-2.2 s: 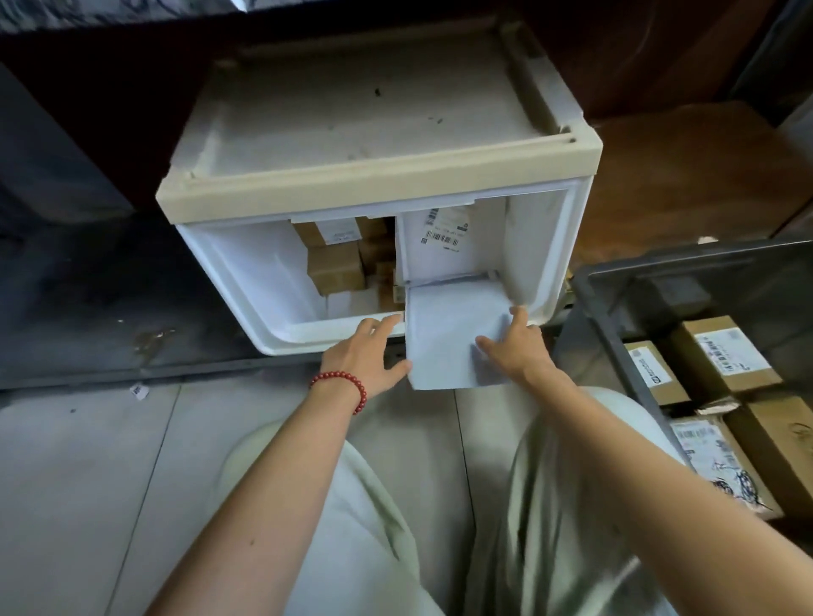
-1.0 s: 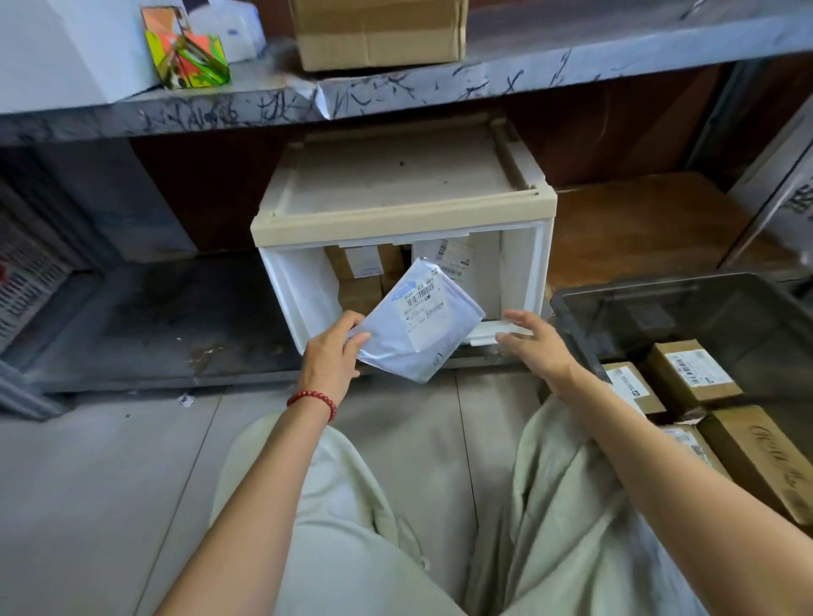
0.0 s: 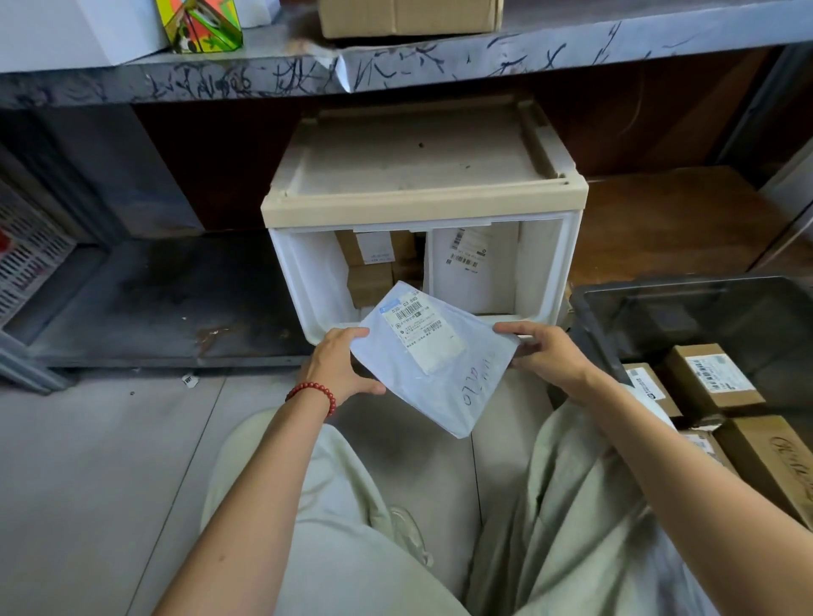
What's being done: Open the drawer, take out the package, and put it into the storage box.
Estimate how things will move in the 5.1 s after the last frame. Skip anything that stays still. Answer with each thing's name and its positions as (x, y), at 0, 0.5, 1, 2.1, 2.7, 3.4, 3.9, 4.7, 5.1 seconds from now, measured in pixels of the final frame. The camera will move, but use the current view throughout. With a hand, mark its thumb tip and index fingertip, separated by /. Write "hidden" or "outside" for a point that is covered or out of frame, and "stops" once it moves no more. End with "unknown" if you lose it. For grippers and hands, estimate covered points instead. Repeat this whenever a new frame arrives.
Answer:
pale gray flat plastic mailer: (434, 357) (431, 323) (611, 291) (681, 489) (683, 479) (686, 468) stops
left hand: (387, 386)/(365, 332) (370, 334)/(355, 344) (554, 252)/(553, 241) (691, 337)/(686, 328) (498, 292)/(490, 285) (420, 313)/(402, 279) (441, 298)/(422, 271) (423, 275)/(419, 281) (407, 260)/(403, 263)
right hand: (507, 364)/(494, 333) (500, 322)/(501, 337) (675, 264)/(697, 250) (725, 460)/(752, 448) (575, 325)/(584, 304) (464, 304)/(488, 275) (470, 292)/(497, 266) (470, 282)/(509, 270) (460, 287)/(483, 277)

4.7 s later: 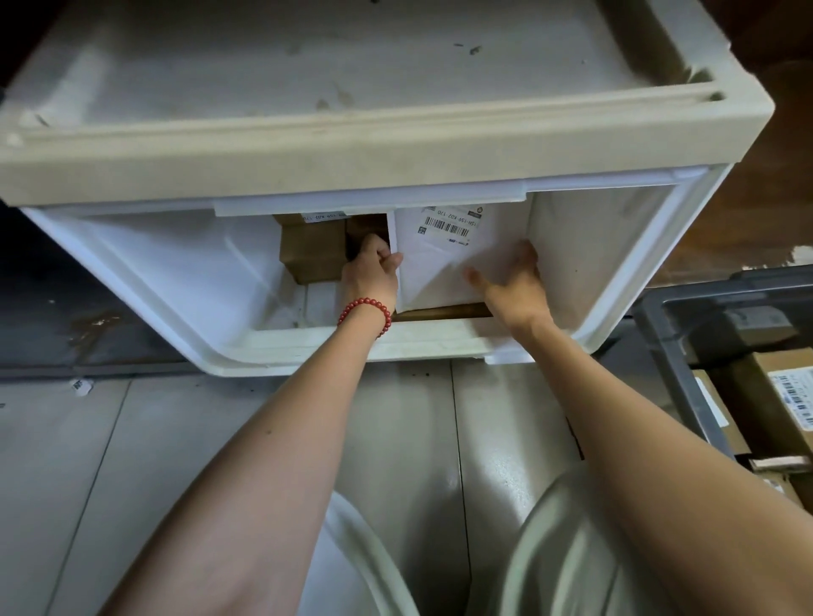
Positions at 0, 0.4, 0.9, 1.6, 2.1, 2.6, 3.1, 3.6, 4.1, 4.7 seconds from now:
white bubble mailer with slanted label: (455, 251) (432, 248) (435, 255) (411, 480) (416, 529) (391, 467) (368, 508) (467, 480) outside outside
left hand: (391, 250)/(385, 260) (363, 229)/(359, 231) (385, 267)/(361, 229) outside/(285, 410) (303, 587)/(341, 584) (250, 536)/(240, 492) (282, 583)/(200, 464) (283, 430)/(293, 425) outside outside
right hand: (465, 266)/(525, 240) (450, 274)/(485, 252) (452, 281)/(496, 251) (466, 479)/(528, 349) (476, 496)/(471, 415) (526, 402)/(515, 357) (486, 432)/(510, 384) outside/(607, 396) outside outside

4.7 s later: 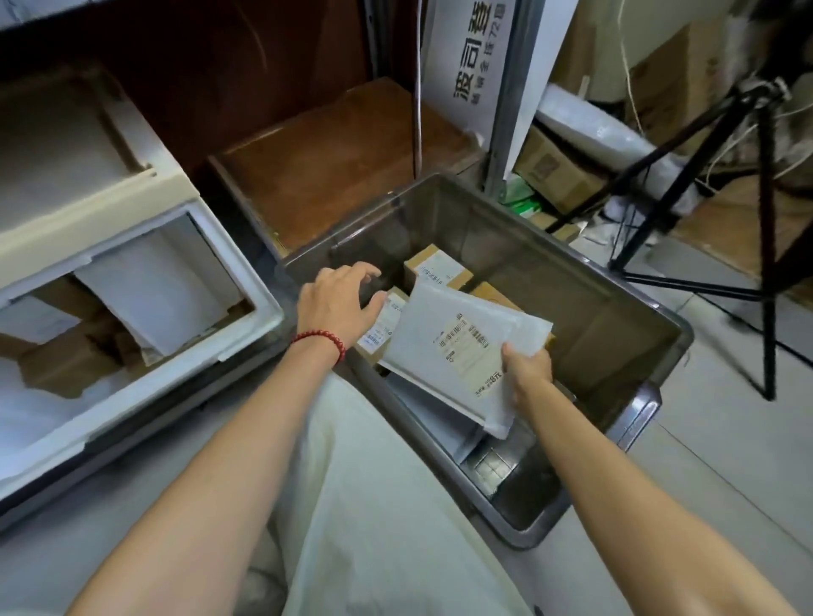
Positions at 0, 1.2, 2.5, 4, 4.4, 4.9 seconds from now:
small glossy white mailer: (152, 295) (152, 295) (152, 295) (143, 372) (142, 447) (130, 461)
left hand: (381, 287)/(375, 269) (104, 372)/(87, 349) (146, 364)/(123, 340) (97, 399)/(84, 392) (118, 499)/(98, 458) (108, 517)/(80, 490)
right hand: (503, 342)/(517, 346) (252, 332)/(274, 305) (183, 331)/(204, 298) (185, 344)/(203, 307) (192, 399)/(195, 384) (199, 402)/(199, 394)

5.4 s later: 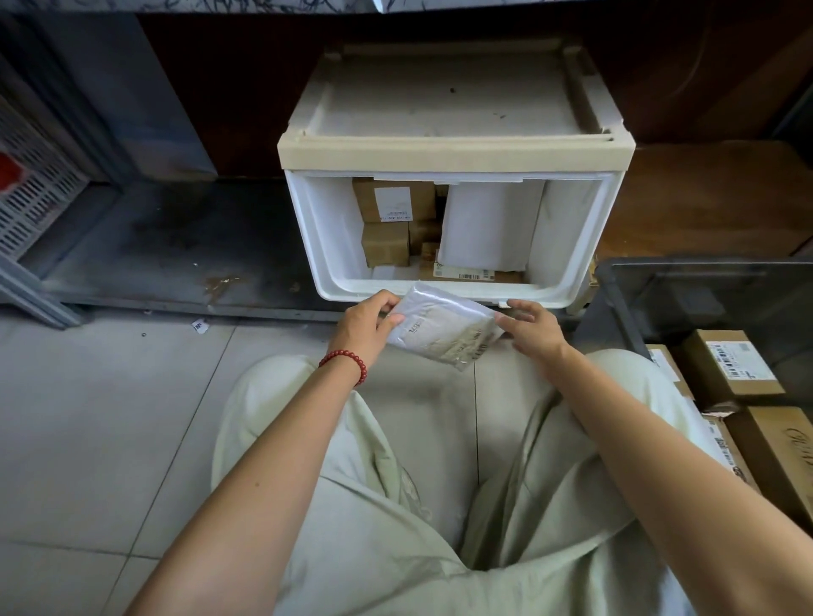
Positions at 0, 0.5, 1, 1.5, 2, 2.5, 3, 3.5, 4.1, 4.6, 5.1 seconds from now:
small glossy white mailer: (441, 326) (541, 257) (744, 339) (768, 440) (715, 470) stops
left hand: (400, 313)/(399, 312) (478, 250)/(467, 244) (689, 285)/(688, 283) (741, 363)/(741, 350) (670, 310)/(666, 306) (473, 252)/(474, 247) (433, 262)/(422, 239) (444, 249)/(432, 228) (463, 242)/(443, 237) (444, 246)/(432, 244) (442, 238)/(433, 237)
right hand: (495, 316)/(507, 305) (586, 241)/(604, 229) outside outside (730, 389)/(736, 390) (583, 281)/(593, 275) (508, 274)/(534, 252) (489, 260)/(523, 232) (486, 260)/(526, 241) (488, 257)/(526, 240) (506, 237)/(514, 237)

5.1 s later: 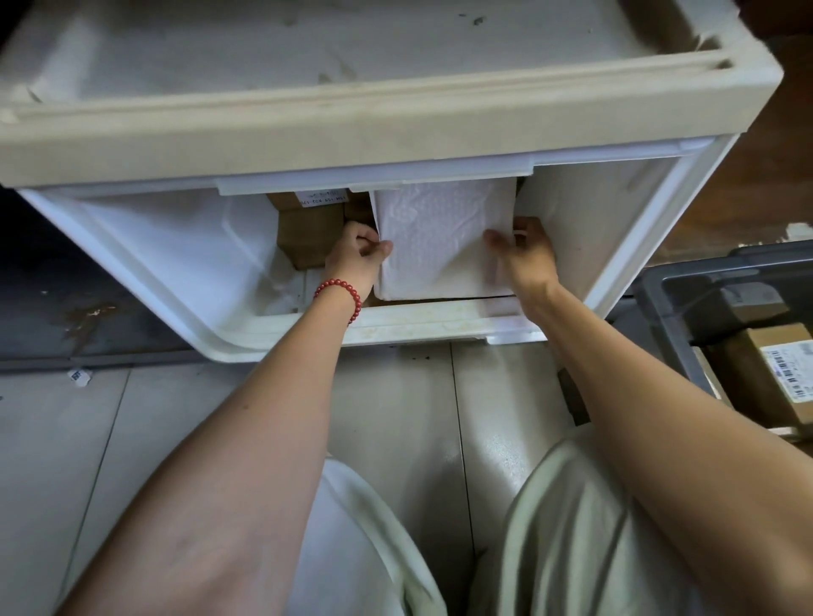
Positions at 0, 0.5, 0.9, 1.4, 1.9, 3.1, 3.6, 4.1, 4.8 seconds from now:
white padded mailer with red mark: (445, 238) (414, 267) (436, 308) (432, 488) (425, 409) (568, 382) outside outside (786, 600)
left hand: (392, 239)/(378, 236) (388, 266)/(347, 241) (381, 328)/(341, 260) (365, 586)/(312, 450) (314, 458)/(312, 420) (467, 439)/(384, 347) outside outside (774, 374)/(715, 324)
right hand: (489, 229)/(500, 226) (456, 271)/(481, 256) (486, 332)/(490, 299) (506, 421)/(553, 358) (560, 358)/(530, 377) (710, 373)/(769, 284) outside outside outside

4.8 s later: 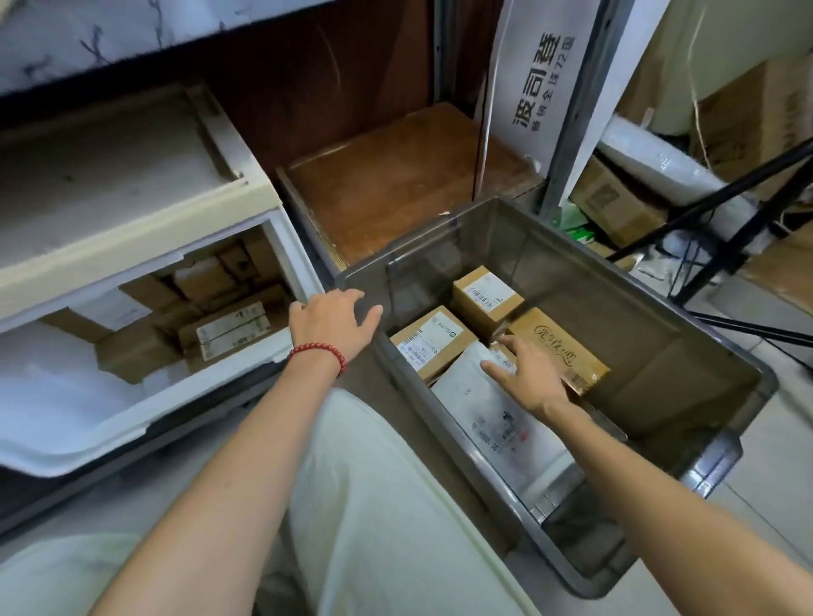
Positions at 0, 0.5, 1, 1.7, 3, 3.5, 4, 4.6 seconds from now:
long cardboard box with split white label: (234, 330) (234, 330) (234, 330) (234, 330) (218, 326) (191, 318) (141, 376) (152, 415)
left hand: (377, 301)/(359, 289) (188, 338)/(176, 312) (110, 396)/(89, 374) (174, 363)/(143, 343) (206, 334)/(176, 346) (177, 329)/(118, 334) (101, 392)/(19, 392) (115, 482)/(15, 446)
right hand: (482, 359)/(497, 337) (301, 307)/(314, 273) (191, 362)/(204, 311) (222, 345)/(250, 310) (228, 311)/(270, 296) (206, 296)/(254, 283) (197, 325)/(241, 313) (223, 338)/(221, 345)

